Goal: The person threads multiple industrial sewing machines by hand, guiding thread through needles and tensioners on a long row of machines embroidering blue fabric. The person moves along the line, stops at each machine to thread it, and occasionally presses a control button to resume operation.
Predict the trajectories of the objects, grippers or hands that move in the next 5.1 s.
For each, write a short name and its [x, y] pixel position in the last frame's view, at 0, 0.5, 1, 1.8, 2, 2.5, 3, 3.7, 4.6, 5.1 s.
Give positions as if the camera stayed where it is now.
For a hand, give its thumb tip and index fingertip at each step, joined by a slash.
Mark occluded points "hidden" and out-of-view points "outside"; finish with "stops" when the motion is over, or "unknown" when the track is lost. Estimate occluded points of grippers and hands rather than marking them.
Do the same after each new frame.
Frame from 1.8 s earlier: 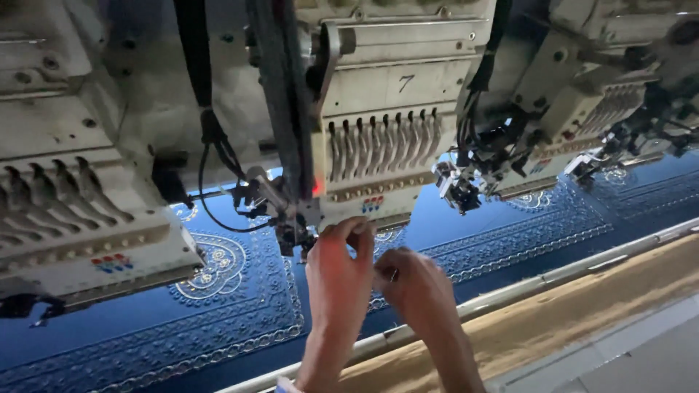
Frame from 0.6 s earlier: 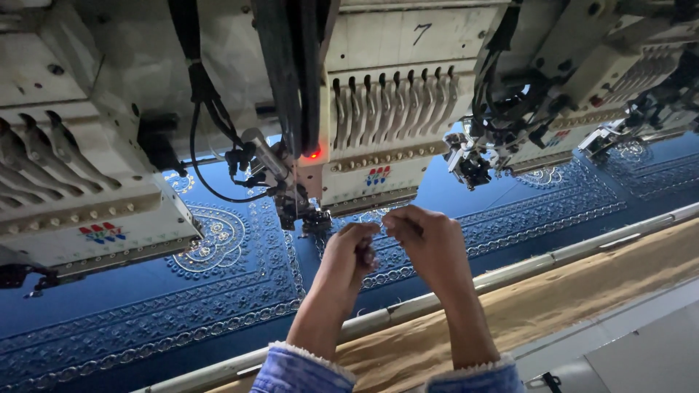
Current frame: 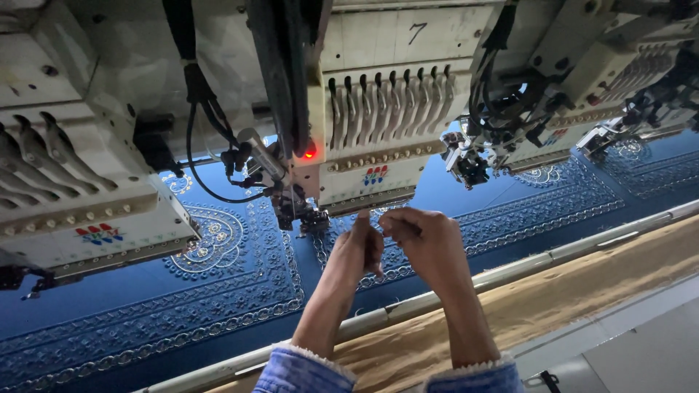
thin white embroidery thread: [375, 218] [379, 219] [364, 214] [361, 202] [358, 204] [356, 207] [357, 207] [356, 207] [355, 210] [365, 217]
left hand: [364, 211]/[384, 249] [372, 226]/[379, 221] [359, 219]/[364, 227] [358, 211]/[363, 216] [356, 210]/[360, 216] [354, 204]/[356, 209] [358, 206]/[361, 208] [355, 203]/[357, 205] [355, 206]/[359, 206] [355, 222]/[364, 244]
right hand: [390, 224]/[384, 216] [391, 218]/[384, 214] [369, 210]/[369, 205] [367, 190]/[364, 184] [363, 193]/[361, 187] [358, 197]/[356, 194] [363, 194]/[360, 191] [358, 197]/[358, 195] [357, 200]/[355, 198] [379, 214]/[373, 203]

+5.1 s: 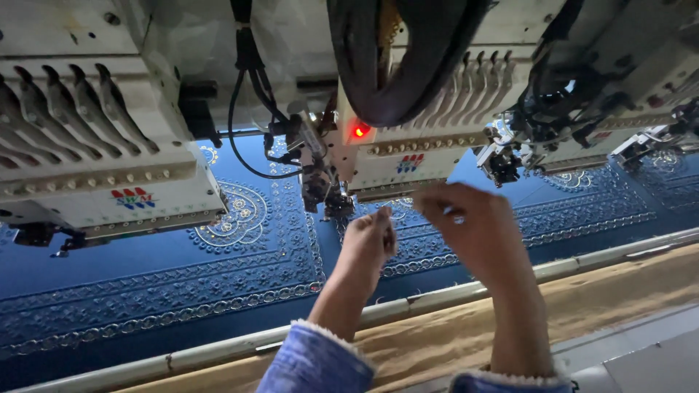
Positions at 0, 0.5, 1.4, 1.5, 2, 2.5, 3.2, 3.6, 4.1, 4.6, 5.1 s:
thin white embroidery thread: [400, 204] [379, 228] [386, 215] stops
left hand: [386, 209]/[394, 232] [379, 230]/[373, 238] [373, 251]/[382, 215] [374, 250]/[383, 212] [378, 246]/[377, 218] [374, 244]/[373, 216] stops
right hand: [419, 202]/[414, 190] [389, 236]/[388, 229] [390, 221]/[392, 218] [391, 221]/[393, 218] [391, 219]/[391, 212] [388, 217]/[389, 210] stops

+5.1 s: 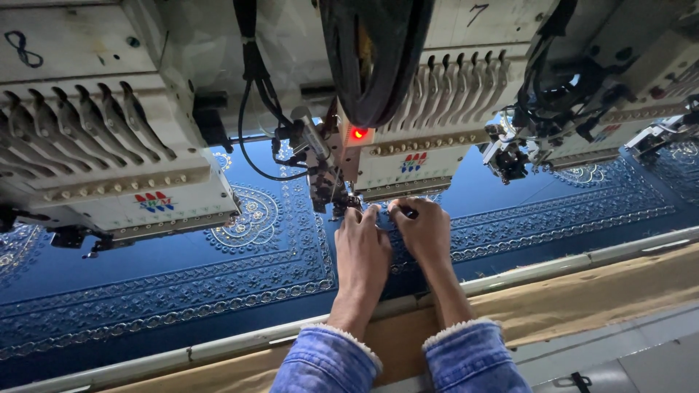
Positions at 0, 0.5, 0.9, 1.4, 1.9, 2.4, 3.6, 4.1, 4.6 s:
thin white embroidery thread: [384, 206] [390, 226] [395, 229] [388, 229] [395, 233] [389, 219] [389, 226] [382, 220] [388, 225]
left hand: [378, 235]/[375, 211] [396, 218]/[397, 213] [404, 255]/[411, 256] [392, 233]/[395, 230] [391, 233]/[396, 228] [378, 205]/[384, 225] [378, 225]/[385, 222] [369, 206]/[379, 234] [377, 217]/[383, 232]
right hand: [389, 210]/[391, 205] [387, 261]/[393, 264] [399, 216]/[400, 206] [398, 256]/[391, 219] [400, 244]/[388, 243] [408, 225]/[403, 224] [400, 229]/[394, 227] stops

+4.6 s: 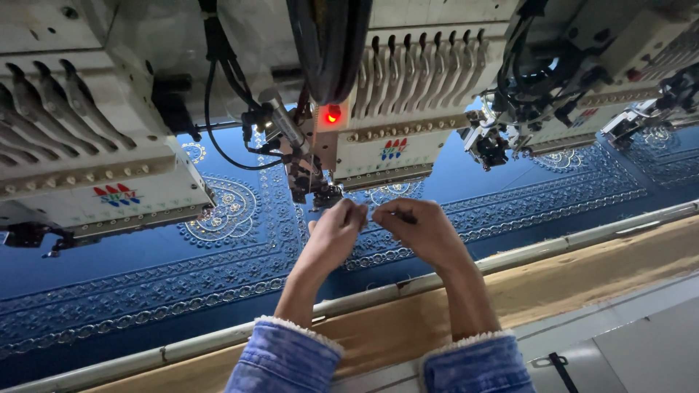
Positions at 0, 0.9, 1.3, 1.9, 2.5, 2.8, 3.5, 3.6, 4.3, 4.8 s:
thin white embroidery thread: [369, 212] [362, 213] [363, 200] [362, 197] [363, 197] [363, 197] [364, 199] [363, 198] [362, 198] [357, 193]
left hand: [358, 204]/[364, 219] [356, 212]/[360, 222] [344, 196]/[357, 217] [350, 196]/[358, 218] [350, 198]/[358, 218] [350, 198]/[358, 217] [352, 207]/[358, 206] [352, 208]/[358, 207] [351, 207]/[358, 206] [358, 208]/[363, 198]
right hand: [378, 215]/[374, 212] [370, 213]/[365, 209] [377, 204]/[380, 198] [373, 199]/[378, 194] [375, 197]/[379, 193] [374, 199]/[379, 193] [374, 199]/[380, 193] [372, 199]/[379, 191] [373, 196]/[375, 190] [372, 202]/[371, 191]

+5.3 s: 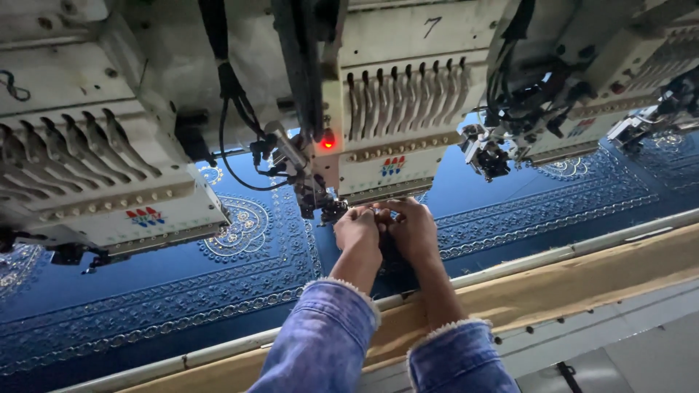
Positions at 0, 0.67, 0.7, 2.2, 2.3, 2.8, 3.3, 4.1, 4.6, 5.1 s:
thin white embroidery thread: [367, 209] [374, 208] [374, 208] [370, 198] [365, 192] [364, 203] hidden hidden hidden hidden
left hand: [373, 213]/[376, 210] [370, 215]/[371, 210] [370, 216]/[371, 211] [364, 288]/[372, 299] [365, 280]/[368, 290] [376, 295]/[378, 304] [347, 307]/[360, 299] unknown
right hand: [384, 220]/[378, 201] [383, 214]/[381, 200] [383, 214]/[382, 200] [376, 193]/[380, 201] [375, 193]/[366, 193] [368, 205]/[367, 216] [386, 264]/[377, 246] unknown

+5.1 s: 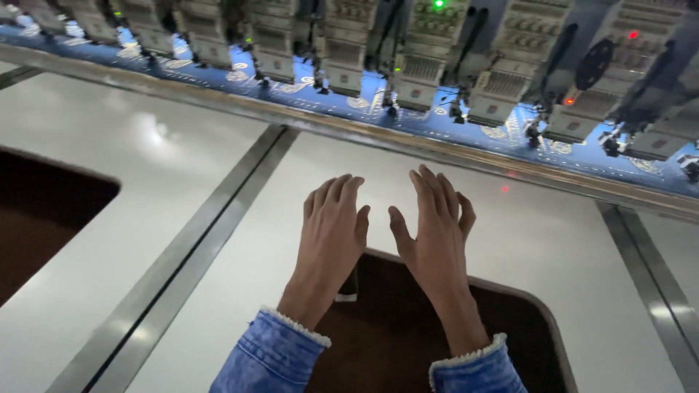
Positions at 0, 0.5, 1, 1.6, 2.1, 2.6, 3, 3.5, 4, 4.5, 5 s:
left hand: [365, 208]/[361, 181] [195, 331]/[183, 276] outside outside outside outside outside outside outside outside outside
right hand: [390, 209]/[412, 175] [234, 332]/[261, 285] outside outside outside outside outside outside outside outside [6, 249]/[12, 232]

